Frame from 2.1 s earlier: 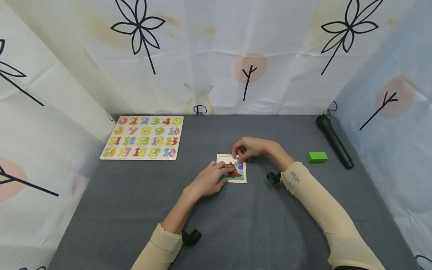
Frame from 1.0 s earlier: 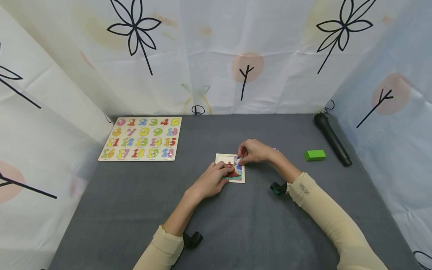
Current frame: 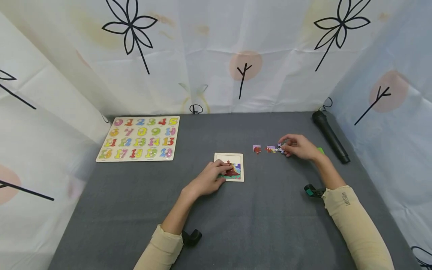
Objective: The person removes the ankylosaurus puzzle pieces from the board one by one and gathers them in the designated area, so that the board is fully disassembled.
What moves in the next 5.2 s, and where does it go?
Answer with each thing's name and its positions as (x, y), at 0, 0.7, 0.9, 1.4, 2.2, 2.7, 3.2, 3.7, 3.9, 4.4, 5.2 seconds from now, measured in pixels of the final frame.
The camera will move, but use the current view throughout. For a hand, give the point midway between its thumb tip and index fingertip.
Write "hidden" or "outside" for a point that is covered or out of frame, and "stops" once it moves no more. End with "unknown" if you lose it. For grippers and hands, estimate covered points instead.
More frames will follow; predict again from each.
blue and red puzzle piece: hidden hidden (220, 165) (220, 165) (219, 166) (219, 166) (219, 166) (221, 164) (230, 160) (256, 162) (258, 163)
left hand: (229, 174) (226, 173) (223, 173) (218, 176) (217, 180) stops
right hand: (281, 146) (283, 148) (277, 145) (237, 156) (217, 167) (217, 166) (216, 168) (218, 163) (227, 159) (252, 160) (251, 161)

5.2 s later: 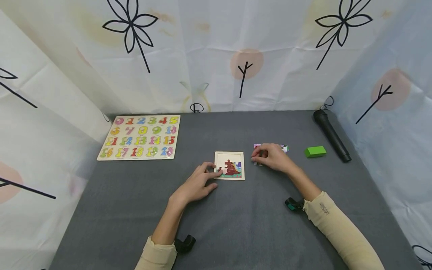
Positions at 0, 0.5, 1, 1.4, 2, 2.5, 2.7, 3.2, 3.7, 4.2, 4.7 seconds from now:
dark red puzzle piece: (229, 165) (229, 165) (229, 165) (229, 164) (229, 163) (229, 163) (229, 163) (230, 160) (254, 154) (275, 161) (274, 162)
right hand: (252, 159) (228, 164) (227, 165) (227, 164) (226, 164) (226, 163) (225, 163) (228, 158) (254, 150) (275, 158) (273, 159)

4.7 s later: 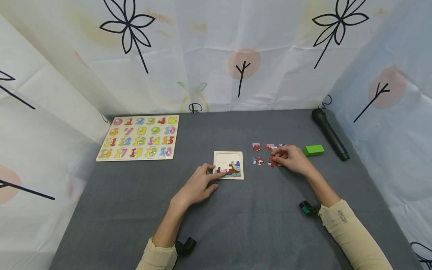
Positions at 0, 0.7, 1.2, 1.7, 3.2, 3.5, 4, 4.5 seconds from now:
left hand: (221, 180) (231, 182) stops
right hand: (272, 158) (238, 163) (233, 165) (232, 166) (231, 166) (231, 165) (231, 167) (234, 169)

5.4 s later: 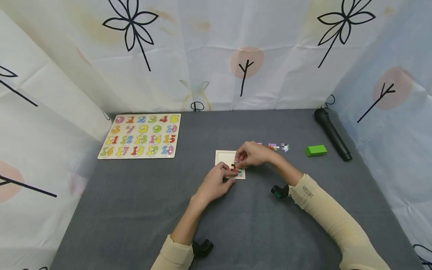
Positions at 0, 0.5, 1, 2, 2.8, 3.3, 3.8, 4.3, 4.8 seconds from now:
blue and yellow puzzle piece: (236, 164) (236, 164) (237, 166) (236, 163) (264, 155) (289, 162) stops
left hand: (236, 178) (233, 176) (234, 176) (235, 177) (236, 178) (236, 179) (228, 181) (221, 183) (224, 185)
right hand: (237, 167) (236, 166) (236, 168) (236, 166) (262, 155) (288, 162) (285, 161) (243, 165) (218, 167)

